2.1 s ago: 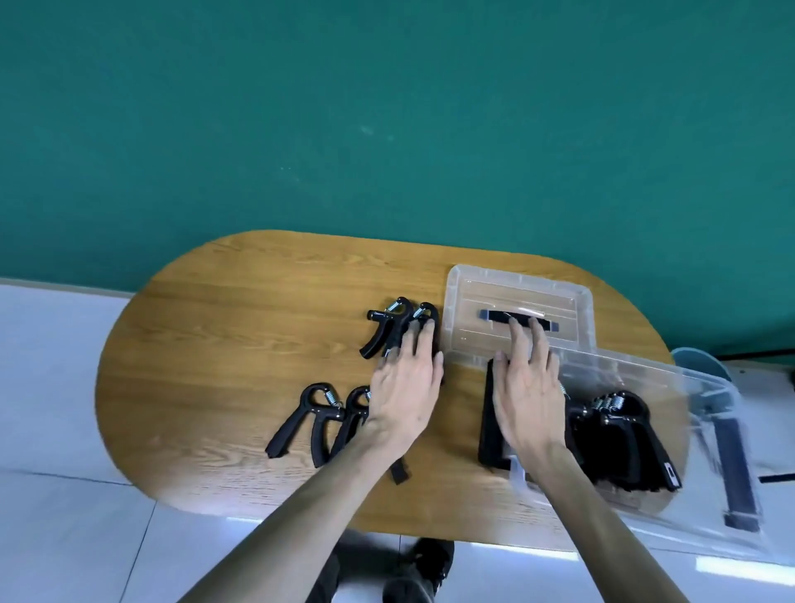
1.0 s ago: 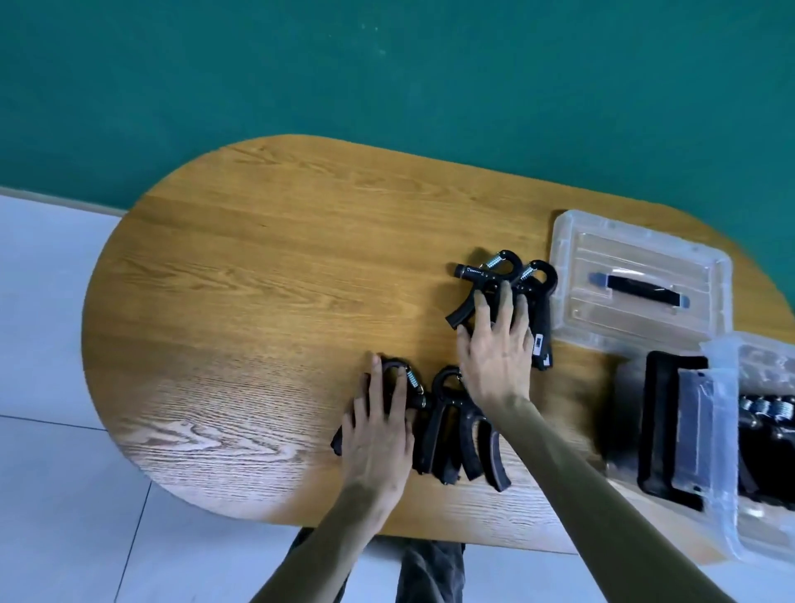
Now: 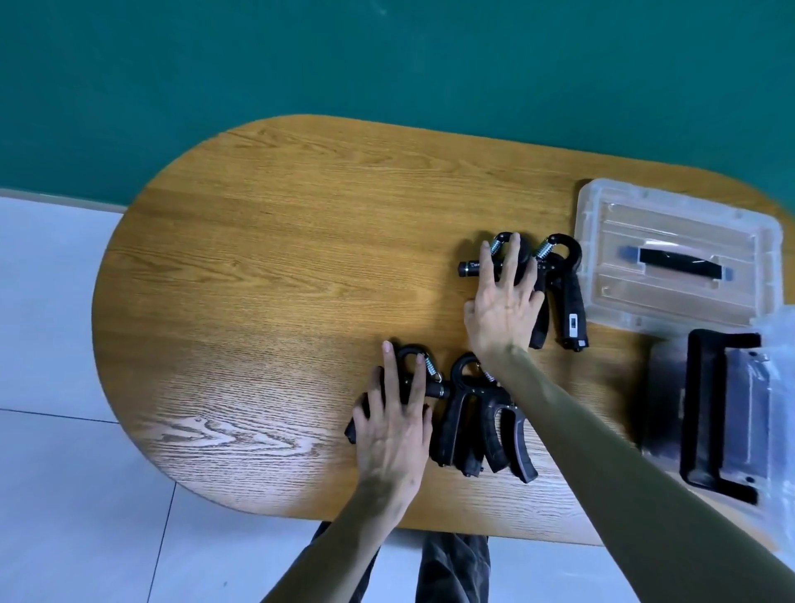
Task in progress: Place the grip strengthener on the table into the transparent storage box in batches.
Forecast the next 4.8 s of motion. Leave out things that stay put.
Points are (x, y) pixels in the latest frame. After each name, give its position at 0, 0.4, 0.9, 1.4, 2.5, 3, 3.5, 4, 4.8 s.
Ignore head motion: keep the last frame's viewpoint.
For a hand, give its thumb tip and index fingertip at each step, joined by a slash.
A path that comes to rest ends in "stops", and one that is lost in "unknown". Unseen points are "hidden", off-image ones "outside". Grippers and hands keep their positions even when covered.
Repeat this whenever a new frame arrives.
black grip strengthener: (397, 395) (378, 396) (438, 361) (675, 372) outside outside outside stops
black grip strengthener: (502, 279) (493, 281) (584, 341) outside outside outside outside outside outside
left hand: (431, 412)/(410, 355) (413, 409)/(394, 348) (473, 369)/(445, 302) (699, 385)/(692, 293) outside outside outside outside (562, 367)/(524, 334)
right hand: (477, 305)/(493, 244) (473, 308)/(490, 242) (547, 380)/(573, 295) (766, 426)/outside outside outside outside outside (697, 325)/(711, 276)

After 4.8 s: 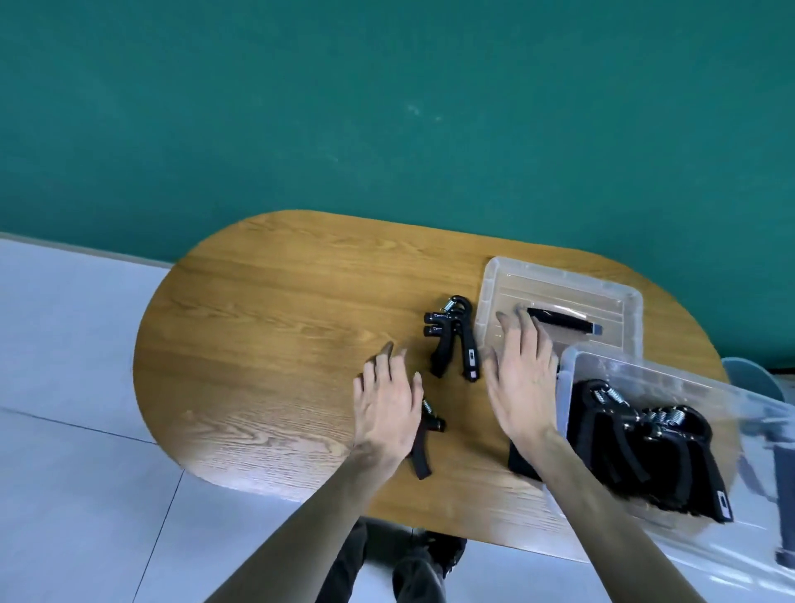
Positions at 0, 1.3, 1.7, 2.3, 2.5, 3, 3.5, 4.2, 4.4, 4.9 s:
black grip strengthener: (382, 418) (382, 418) (383, 411) (387, 384) (404, 381) (495, 390) (643, 444) (616, 427) (617, 427) (611, 424)
black grip strengthener: (457, 331) (457, 331) (445, 337) (458, 359) (478, 360) (601, 396) (747, 478) (698, 451) stops
left hand: (412, 375)/(399, 356) (402, 422)/(386, 380) (402, 425)/(387, 382) (404, 388)/(384, 350) (420, 388)/(400, 345) (513, 405)/(498, 346) (664, 459)/(655, 403) (635, 445)/(629, 395) (627, 444)/(628, 392) (612, 441)/(624, 387)
right hand: (495, 351)/(505, 321) (431, 350)/(435, 309) (422, 353)/(436, 308) (441, 382)/(448, 330) (459, 385)/(469, 327) (577, 429)/(610, 360) (714, 498)/(766, 440) (678, 469)/(704, 423) stops

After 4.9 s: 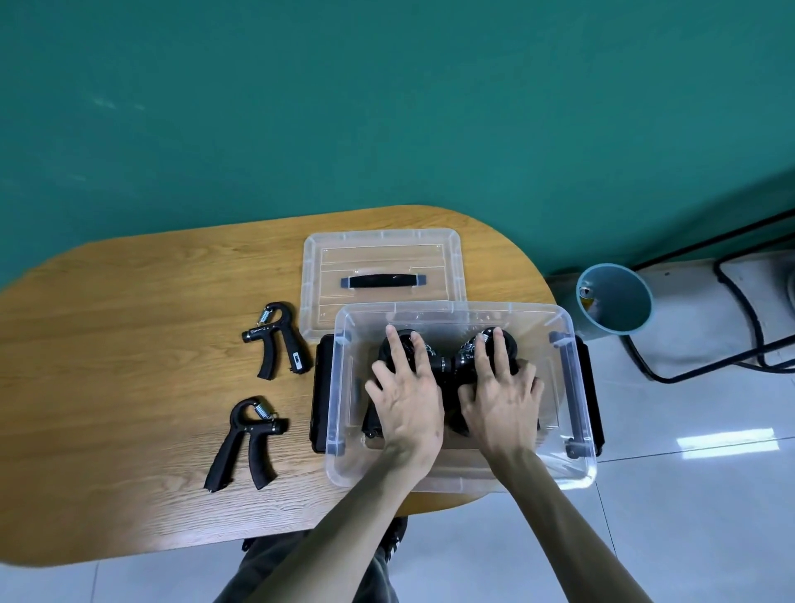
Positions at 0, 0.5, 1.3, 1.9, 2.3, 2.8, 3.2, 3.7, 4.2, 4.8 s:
black grip strengthener: (248, 439) (248, 439) (248, 439) (248, 439) (248, 439) (229, 440) (205, 440) (130, 430) (145, 351) (342, 336)
black grip strengthener: (278, 337) (278, 337) (278, 337) (278, 337) (278, 337) (264, 348) (262, 369) (239, 385) (261, 331) (454, 339)
left hand: (410, 389)/(408, 333) (427, 382)/(403, 334) (231, 396)/(213, 367) (256, 442)/(221, 407) (262, 446)/(226, 412) (253, 460)/(227, 411) (235, 452)/(206, 409) (167, 419)/(127, 386) (196, 348)/(151, 299) (376, 342)/(355, 284)
right hand: (472, 395)/(487, 347) (456, 385)/(478, 342) (277, 351)/(284, 313) (255, 363)/(262, 331) (250, 352)/(257, 314) (250, 369)/(240, 328) (247, 387)/(237, 347) (222, 403)/(223, 352) (250, 354)/(249, 288) (426, 365)/(446, 299)

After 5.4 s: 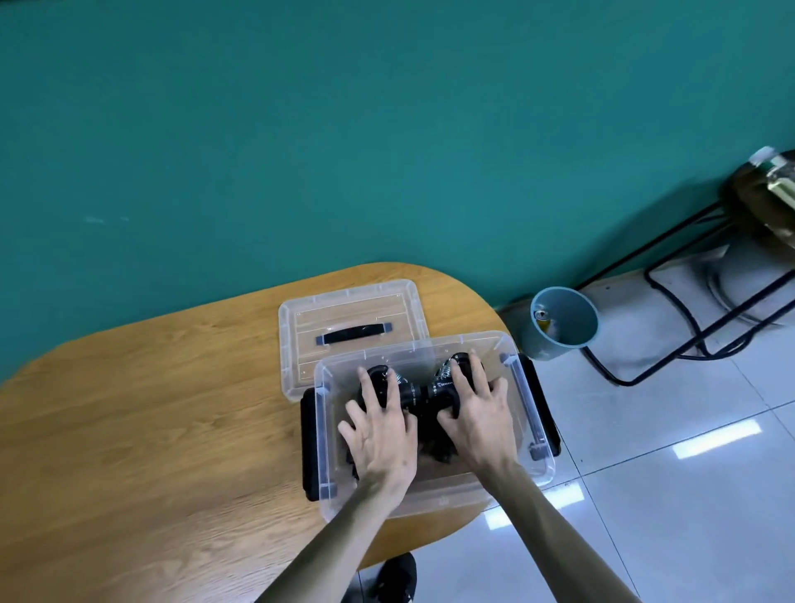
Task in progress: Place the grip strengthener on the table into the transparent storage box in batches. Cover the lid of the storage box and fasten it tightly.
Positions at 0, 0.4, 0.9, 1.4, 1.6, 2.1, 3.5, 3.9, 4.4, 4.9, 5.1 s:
transparent box lid with black handle: (354, 333) (354, 333) (354, 333) (354, 333) (354, 333) (354, 333) (354, 333) (355, 331) (356, 297) (370, 248) (388, 255)
left hand: (403, 411)/(386, 369) (403, 410)/(385, 369) (404, 414)/(386, 372) (410, 401)/(385, 364) (407, 385)/(380, 356) (382, 327)/(362, 308) (329, 326)/(301, 307) (334, 318)/(305, 302) (334, 282)/(308, 264) (341, 228)/(311, 211) (358, 229)/(328, 214)
right hand: (451, 418)/(456, 366) (449, 422)/(453, 374) (445, 422)/(448, 374) (434, 402)/(450, 367) (438, 394)/(443, 368) (425, 323)/(422, 299) (385, 317)/(392, 293) (375, 316)/(381, 297) (379, 278)/(384, 258) (398, 223)/(403, 196) (420, 231)/(424, 205)

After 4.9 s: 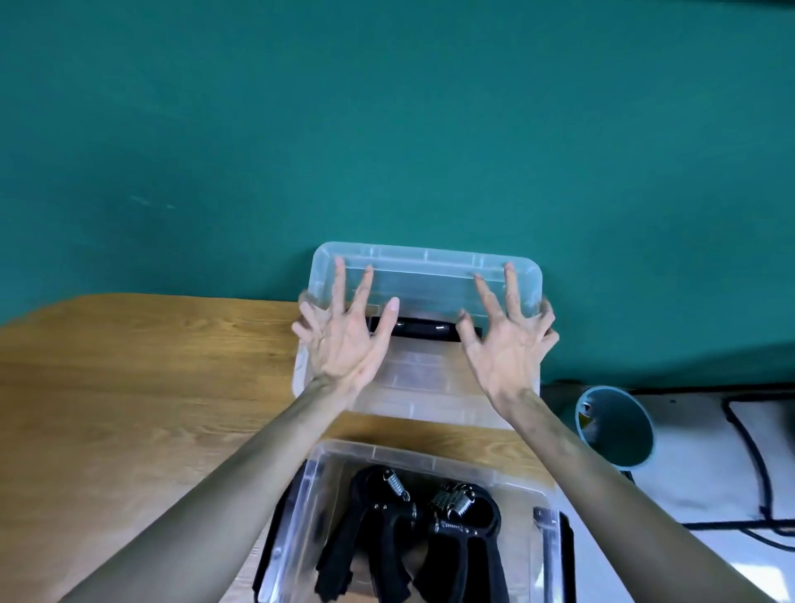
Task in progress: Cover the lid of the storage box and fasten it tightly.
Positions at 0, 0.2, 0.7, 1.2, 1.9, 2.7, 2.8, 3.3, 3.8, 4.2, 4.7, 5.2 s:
transparent box lid with black handle: (421, 329) (441, 354) (441, 472) (427, 524) (420, 572) stops
left hand: (395, 302)/(367, 265) (413, 319)/(385, 280) (413, 438)/(387, 392) (399, 494)/(374, 440) (385, 546)/(363, 483) (355, 579)/(327, 505) (343, 582)/(307, 509) (322, 586)/(291, 500) (310, 564)/(292, 497) (367, 576)/(331, 493) (366, 569)/(329, 491) (364, 568)/(333, 493)
right hand: (465, 312)/(481, 278) (489, 336)/(503, 301) (495, 452)/(506, 416) (481, 505)/(498, 462) (477, 562)/(496, 508) (520, 602)/(543, 545) outside/(555, 548) outside/(599, 564) outside/(576, 559) (487, 588)/(541, 543) (485, 588)/(522, 536) (488, 587)/(526, 539)

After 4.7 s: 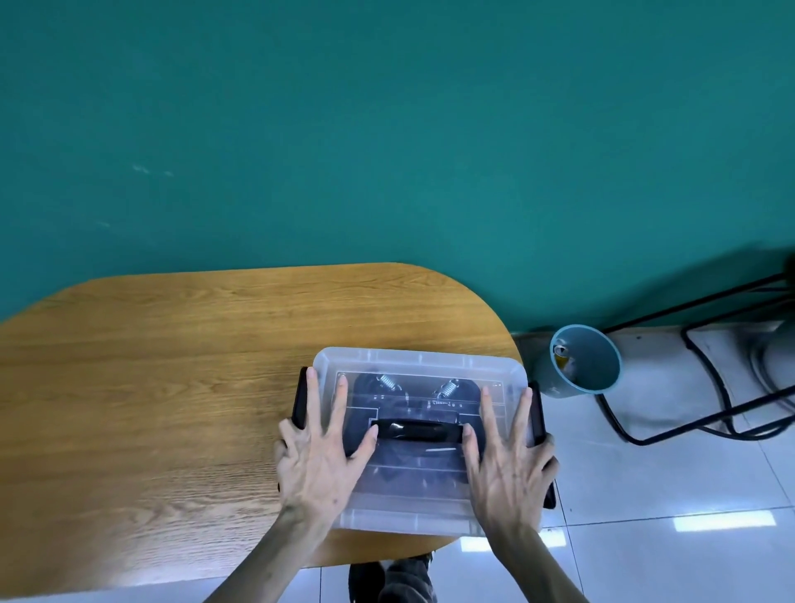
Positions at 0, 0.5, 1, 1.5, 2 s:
left hand: (372, 426)/(336, 379) (371, 427)/(338, 378) (366, 425)/(334, 380) (366, 427)/(332, 381) (371, 428)/(368, 385)
right hand: (468, 433)/(494, 392) (470, 431)/(497, 391) (470, 433)/(496, 393) (472, 429)/(489, 393) (435, 444)/(445, 398)

